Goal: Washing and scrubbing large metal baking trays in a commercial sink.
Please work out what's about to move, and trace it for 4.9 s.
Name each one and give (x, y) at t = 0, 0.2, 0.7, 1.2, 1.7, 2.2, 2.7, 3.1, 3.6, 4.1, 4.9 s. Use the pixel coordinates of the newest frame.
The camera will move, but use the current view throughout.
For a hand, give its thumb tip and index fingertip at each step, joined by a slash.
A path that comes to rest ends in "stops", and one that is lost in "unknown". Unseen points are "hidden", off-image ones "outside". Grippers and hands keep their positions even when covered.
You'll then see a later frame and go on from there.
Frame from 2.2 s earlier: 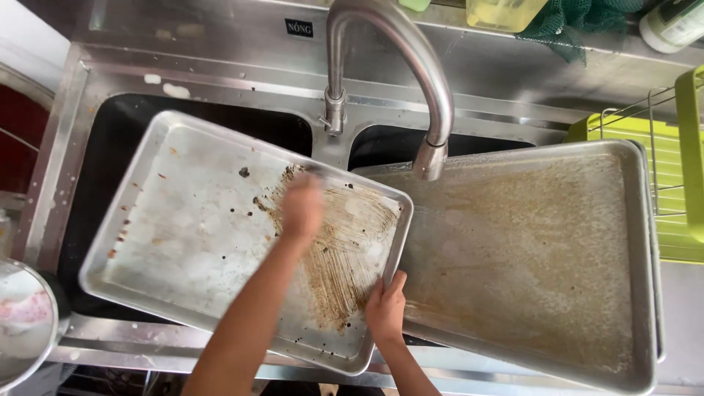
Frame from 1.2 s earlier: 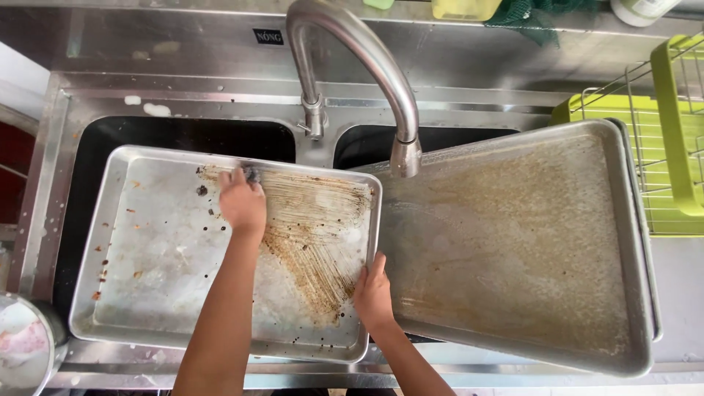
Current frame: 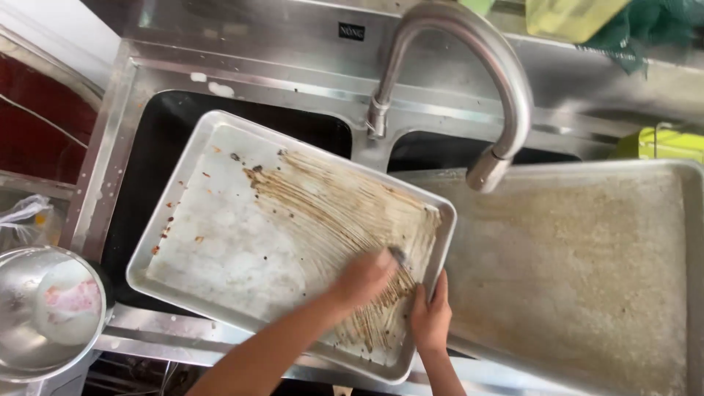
aluminium baking tray: (293, 244) (294, 244) (301, 242) (301, 244) (294, 238) (339, 221) (345, 218) (353, 239) (344, 245) (335, 238) (310, 223)
steel wool scourer: (395, 256) (235, 141) (284, 148) (362, 163) (390, 163) (59, 267) (102, 293) (108, 259) (215, 222) (293, 195) (365, 256)
left hand: (377, 248)/(374, 247) (255, 160)/(254, 149) (287, 161)/(289, 174) (354, 171)/(355, 163) (380, 184)/(382, 168) (66, 275)/(57, 266) (91, 302)/(94, 280) (102, 279)/(92, 266) (239, 163)/(238, 150) (287, 219)/(287, 204) (356, 254)/(360, 255)
right hand: (423, 282)/(440, 263) (423, 282)/(444, 264) (422, 284)/(446, 268) (422, 291)/(448, 275) (420, 290)/(445, 275) (429, 268)/(451, 256) (436, 269)/(459, 259) (455, 255)/(476, 244) (450, 270)/(469, 262) (446, 263)/(463, 253) (439, 259)/(452, 251)

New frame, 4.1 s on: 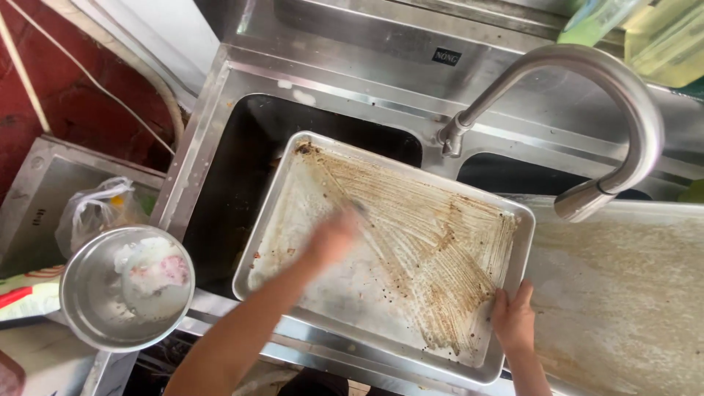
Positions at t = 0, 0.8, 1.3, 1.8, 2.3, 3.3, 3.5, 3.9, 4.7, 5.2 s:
aluminium baking tray: (387, 255) (380, 240) (389, 235) (401, 246) (398, 241) (370, 235) (380, 230) (370, 229) (382, 245) (546, 312)
steel wool scourer: (355, 210) (442, 279) (499, 324) (359, 315) (508, 306) (530, 214) (515, 276) (524, 231) (444, 281) (299, 263)
left hand: (347, 233)/(348, 218) (419, 275)/(421, 276) (471, 332)/(476, 333) (340, 312)/(352, 314) (483, 308)/(475, 303) (511, 219)/(507, 216) (492, 273)/(489, 271) (506, 239)/(505, 237) (426, 292)/(428, 280) (305, 263)/(295, 264)
right hand: (501, 293)/(520, 285) (497, 289)/(511, 282) (511, 288)/(507, 283) (507, 286)/(513, 289) (516, 287)/(521, 268) (498, 287)/(508, 268) (501, 292)/(513, 274) (480, 300)/(501, 277) (494, 308)/(491, 308) outside

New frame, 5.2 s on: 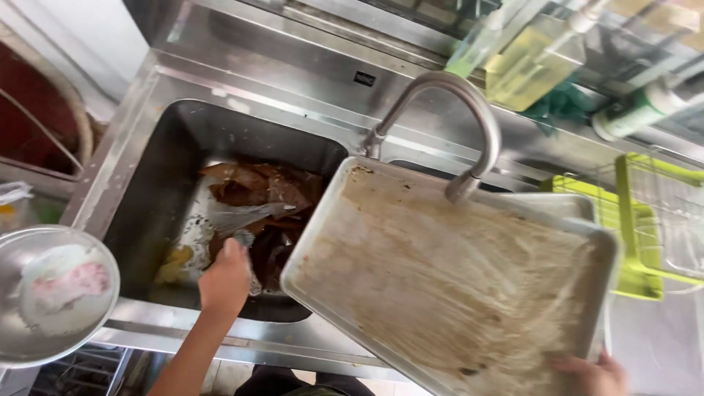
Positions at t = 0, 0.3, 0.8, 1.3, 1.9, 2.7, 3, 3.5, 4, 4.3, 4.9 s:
aluminium baking tray: (451, 280) (465, 278) (498, 274) (478, 250) (494, 274) (490, 277) (515, 275) (514, 274) (559, 292) (411, 282) (347, 247)
steel wool scourer: (243, 244) (234, 250) (200, 260) outside (97, 249) hidden hidden hidden (78, 286) stops
gooseneck faucet with pull-out spray head: (462, 187) (462, 187) (462, 187) (462, 187) (462, 187) (462, 187) (462, 187) (445, 199) (340, 174) (332, 174) (388, 184)
left hand: (247, 251)/(238, 253) (237, 252)/(225, 257) (203, 263)/(190, 266) outside (118, 255)/(102, 254) (377, 173)/(378, 159) (413, 211)/(408, 213) (442, 178)/(457, 182) (337, 166)/(341, 165) (324, 180)/(329, 177) (398, 186)/(387, 181)

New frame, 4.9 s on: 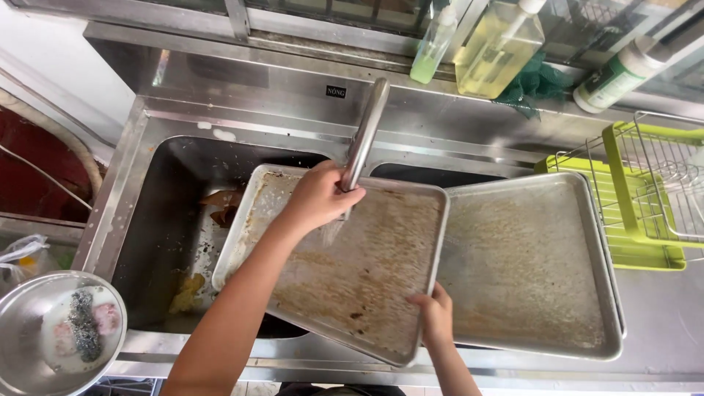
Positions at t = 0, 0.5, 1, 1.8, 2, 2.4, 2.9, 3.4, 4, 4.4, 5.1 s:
aluminium baking tray: (336, 259) (294, 258) (278, 259) stops
gooseneck faucet with pull-out spray head: (344, 196) (339, 218) (332, 186) (303, 193) (303, 193) (303, 193) (303, 193) (303, 193) (303, 193) (303, 193) (311, 191)
left hand: (361, 195)/(350, 192) (346, 200)/(344, 203) (337, 180)/(330, 187) (290, 215)/(306, 207) (307, 203)/(315, 198) (340, 202)/(333, 200) (334, 193)/(329, 193) (334, 197)/(335, 186) (345, 195)/(338, 193) (327, 209)/(321, 203) (325, 205)/(317, 181)
right hand: (415, 300)/(414, 281) (345, 258)/(354, 254) (349, 194)/(352, 188) (350, 171)/(317, 173) (359, 158)/(318, 169) (334, 190)/(312, 187) (321, 190)/(297, 199) (356, 185)/(329, 175) (334, 189)/(307, 189) (320, 203)/(298, 202) (327, 221)/(325, 197)

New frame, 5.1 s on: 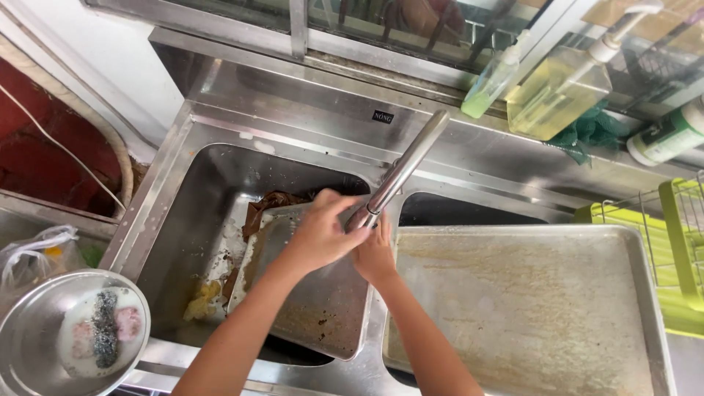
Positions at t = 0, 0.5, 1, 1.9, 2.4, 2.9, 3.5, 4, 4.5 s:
gooseneck faucet with pull-out spray head: (361, 220) (363, 222) (348, 200) (319, 189) (295, 180) (330, 203) (329, 260) (321, 281) (313, 278)
left hand: (367, 232)/(359, 206) (372, 217)/(368, 221) (356, 195)/(354, 193) (343, 189)/(339, 189) (313, 184)/(311, 175) (339, 191)/(342, 193) (342, 237)/(345, 247) (333, 264)/(333, 272) (330, 267)/(324, 274)
right hand: (355, 243)/(357, 218) (359, 234)/(370, 207) (365, 244)/(373, 210) (329, 246)/(333, 222) (358, 221)/(356, 203) (357, 223)/(347, 209) (350, 322)/(362, 317) (347, 281)/(347, 279) (348, 273)/(344, 260)

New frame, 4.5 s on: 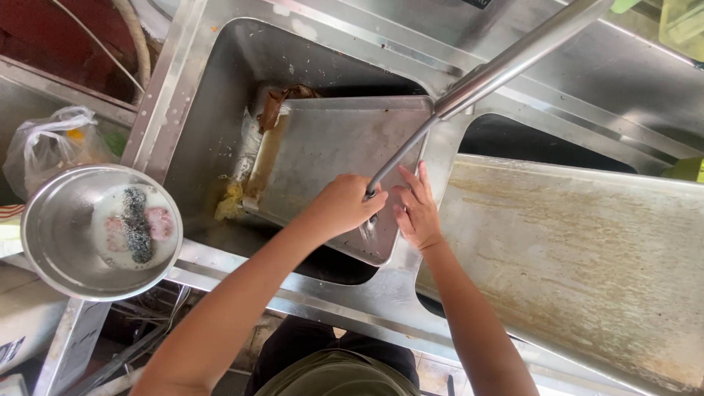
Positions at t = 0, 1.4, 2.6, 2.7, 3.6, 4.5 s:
aluminium baking tray: (336, 171) (326, 172) (335, 157) (335, 157) (330, 154) (332, 134)
steel wool scourer: (137, 224) (147, 189) (377, 254) (347, 224) (324, 183) hidden
gooseneck faucet with pull-out spray head: (367, 209) (394, 140) stops
left hand: (385, 199)/(374, 205) (159, 200)/(144, 192) (370, 248)/(373, 246) (350, 239)/(348, 241) (335, 191)/(338, 189) (272, 192)/(269, 196)
right hand: (397, 207)/(394, 191) (405, 184)/(396, 173) (403, 191)/(401, 184) (404, 192)/(402, 184) (404, 190)/(401, 182) (410, 186)/(405, 175)

